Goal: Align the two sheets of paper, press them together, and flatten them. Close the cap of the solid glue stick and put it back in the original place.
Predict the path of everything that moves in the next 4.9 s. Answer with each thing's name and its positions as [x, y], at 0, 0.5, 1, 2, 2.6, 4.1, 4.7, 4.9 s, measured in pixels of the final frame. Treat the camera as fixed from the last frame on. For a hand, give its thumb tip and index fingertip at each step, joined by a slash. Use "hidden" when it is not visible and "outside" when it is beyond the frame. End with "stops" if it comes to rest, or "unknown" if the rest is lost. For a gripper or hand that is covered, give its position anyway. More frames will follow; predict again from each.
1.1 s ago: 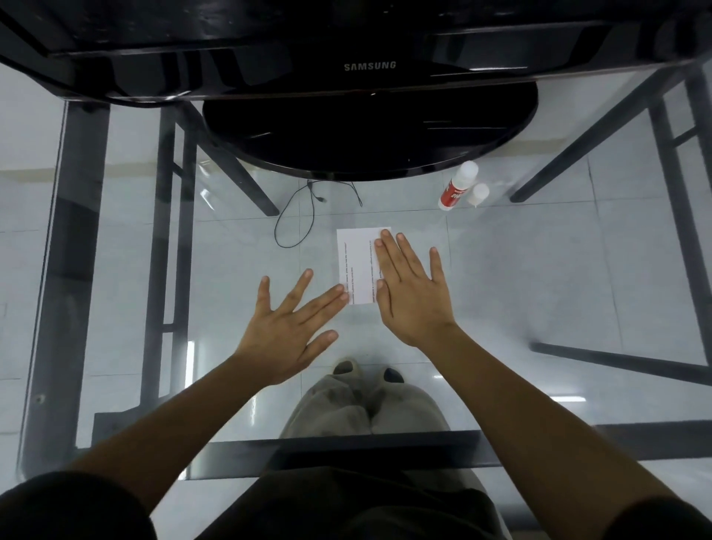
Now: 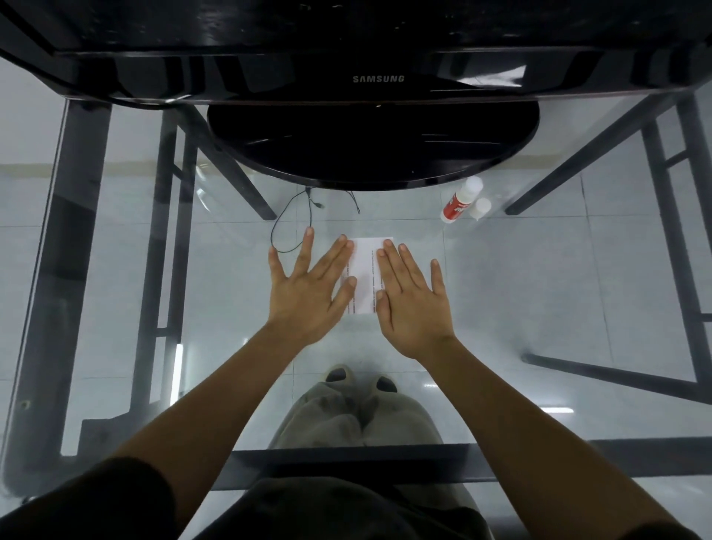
red and white glue stick: [461, 200] [461, 200] [461, 200] [461, 200] [456, 194] outside outside outside
left hand: [353, 283]/[350, 241] [355, 275]/[345, 235] [353, 296]/[344, 250] [459, 220]/[440, 188] [457, 209]/[446, 199] outside/[381, 68] outside/[376, 86] outside/[372, 112]
right hand: [375, 290]/[384, 248] [375, 288]/[385, 247] [377, 288]/[385, 248] [456, 273]/[489, 241] [459, 270]/[491, 240] outside unknown

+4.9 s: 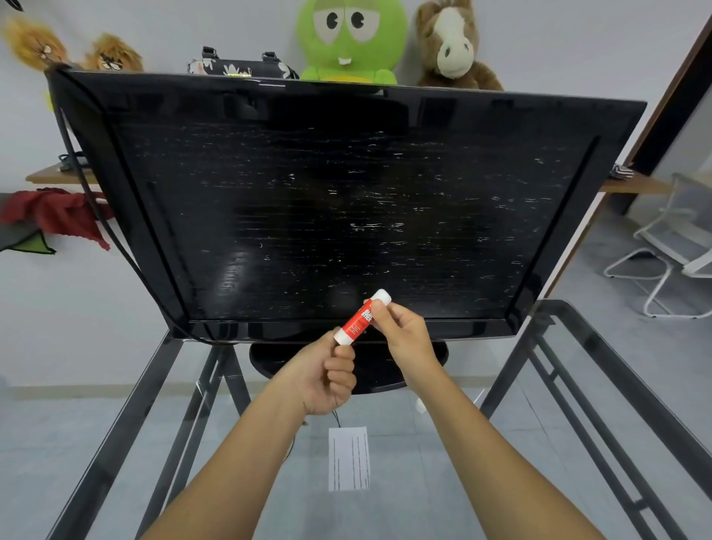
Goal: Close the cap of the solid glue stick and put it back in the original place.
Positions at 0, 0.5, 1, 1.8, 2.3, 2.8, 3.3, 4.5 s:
red and white glue stick: [363, 317] [364, 310] [366, 306] [374, 314] [375, 327] [372, 336] [363, 342] [364, 354]
white glue stick cap: [421, 405] [421, 405] [421, 405] [421, 405] [419, 399] [418, 392] [417, 386] [385, 339]
left hand: [339, 322]/[349, 352] [336, 316]/[350, 346] [359, 320]/[352, 322] [366, 345]/[354, 328] [370, 356]/[356, 344] [365, 360]/[352, 350] [357, 368]/[345, 356] [353, 372]/[341, 361]
right hand: [371, 304]/[358, 315] [372, 300]/[357, 305] [378, 295]/[363, 300] [381, 305]/[369, 310] [416, 394]/[424, 367] [430, 425]/[423, 389] [412, 382]/[412, 373] [391, 343]/[387, 328]

